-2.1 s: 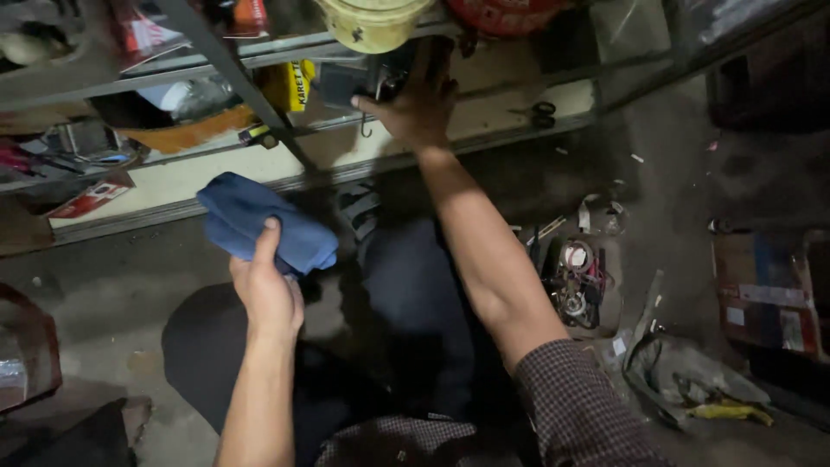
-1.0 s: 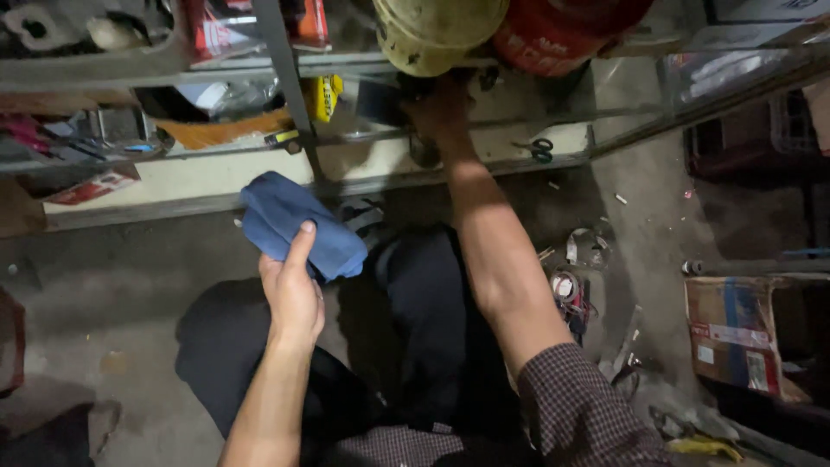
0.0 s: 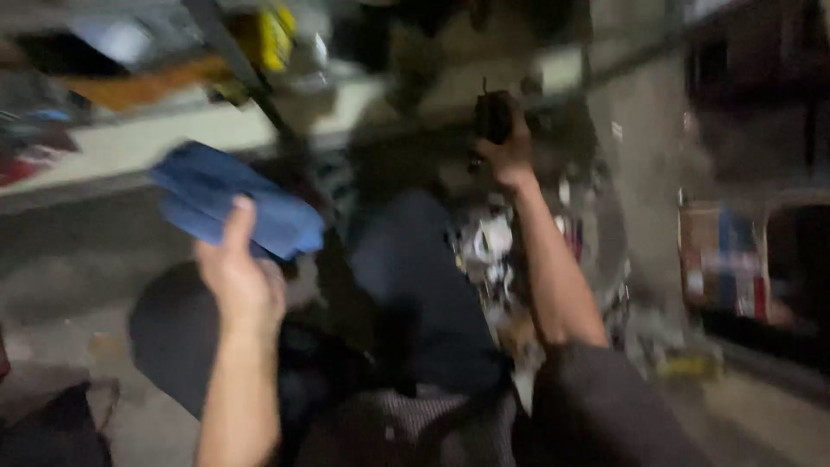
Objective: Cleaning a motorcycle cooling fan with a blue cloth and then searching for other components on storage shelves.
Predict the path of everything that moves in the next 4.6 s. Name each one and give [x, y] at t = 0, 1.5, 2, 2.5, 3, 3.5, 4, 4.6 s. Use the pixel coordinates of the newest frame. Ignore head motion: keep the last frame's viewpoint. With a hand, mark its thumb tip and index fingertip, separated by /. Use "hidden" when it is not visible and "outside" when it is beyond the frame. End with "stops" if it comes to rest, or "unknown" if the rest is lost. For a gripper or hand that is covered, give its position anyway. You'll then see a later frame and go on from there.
blue cloth: [236, 201] [273, 199] [276, 205] [246, 196] [284, 195] [294, 206] [284, 200] [294, 196]
small red box: hidden hidden hidden [564, 88] [504, 275] [496, 274] stops
flat dark rectangular box: [361, 39] [361, 39] [361, 39] [361, 39] [361, 39] [361, 39] [376, 42] [405, 54]
black round motorcycle part with bracket: [387, 39] [387, 39] [387, 39] hidden hidden hidden hidden [432, 10]
left hand: [242, 204]/[228, 186] [285, 202]/[275, 186] [285, 206]/[276, 191] [258, 204]/[245, 184] [291, 198]/[281, 182] [300, 207]/[291, 189] [294, 202]/[287, 190] [301, 202]/[293, 185]
right hand: [479, 135]/[496, 96] [446, 42]/[481, 0] [418, 30]/outside [524, 113]/[556, 86] [485, 276]/[508, 253] [360, 73]/outside [375, 84]/[386, 11] [402, 95]/[412, 44]

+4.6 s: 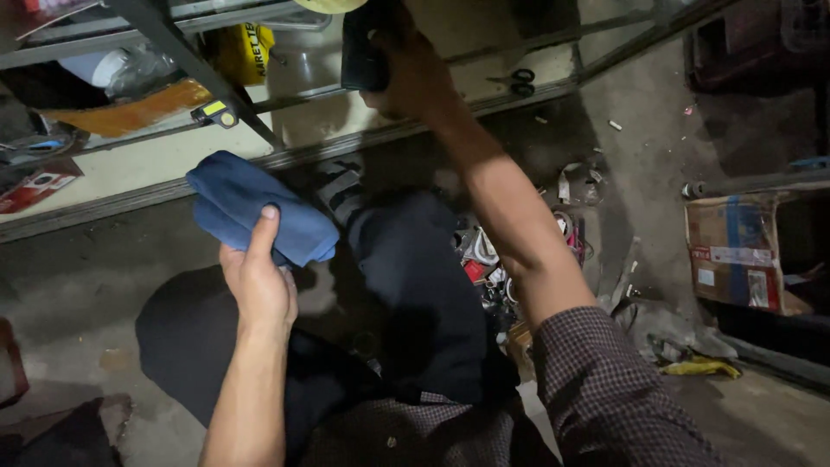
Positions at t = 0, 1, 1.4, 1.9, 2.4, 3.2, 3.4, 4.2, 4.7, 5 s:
blue cloth: [262, 208] [266, 197] [276, 179] [286, 177] [298, 164] [292, 167] [298, 167] [300, 168] [314, 167] [316, 159]
flat dark rectangular box: [366, 58] [445, 89] [473, 109] [566, 192] [595, 290] [581, 276] stops
black round motorcycle part with bracket: [383, 18] [422, 49] [444, 55] [537, 145] [597, 261] hidden hidden hidden hidden hidden
small black ring-shaped part: hidden hidden hidden hidden hidden hidden hidden hidden [446, 51] [520, 183]
left hand: [269, 213]/[260, 196] [274, 202]/[264, 183] [289, 181]/[281, 168] [298, 177]/[288, 162] [313, 177]/[300, 160] [308, 175]/[296, 160] [312, 177]/[302, 166] [317, 176]/[307, 163] [333, 174]/[323, 163] [335, 166]/[324, 159]
right hand: [368, 98]/[374, 47] [439, 124]/[450, 60] [479, 114]/[465, 93] [561, 189]/[546, 168] [575, 298]/[602, 294] [504, 198]/[523, 187] [454, 67]/[483, 31] unknown

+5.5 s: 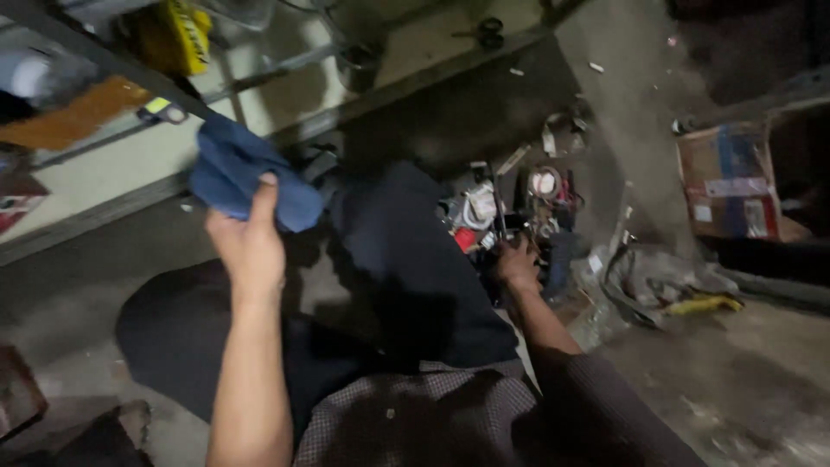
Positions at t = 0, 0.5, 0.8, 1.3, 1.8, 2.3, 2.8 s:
blue cloth: [254, 176] [234, 185] [225, 186] [226, 184] [236, 177] [253, 191] [261, 185]
clear plastic jar: hidden hidden hidden [256, 1] [412, 42] [482, 113] [458, 106]
left hand: [269, 179]/[257, 170] [251, 186]/[241, 178] [241, 187]/[233, 177] [243, 184]/[241, 181] [255, 184]/[252, 181] [267, 195]/[254, 186] [275, 191]/[268, 187]
right hand: [488, 257]/[494, 237] [221, 64]/outside [188, 47]/outside [213, 20]/outside [367, 103]/[385, 72] [448, 141]/[488, 120] [442, 123]/[458, 100]

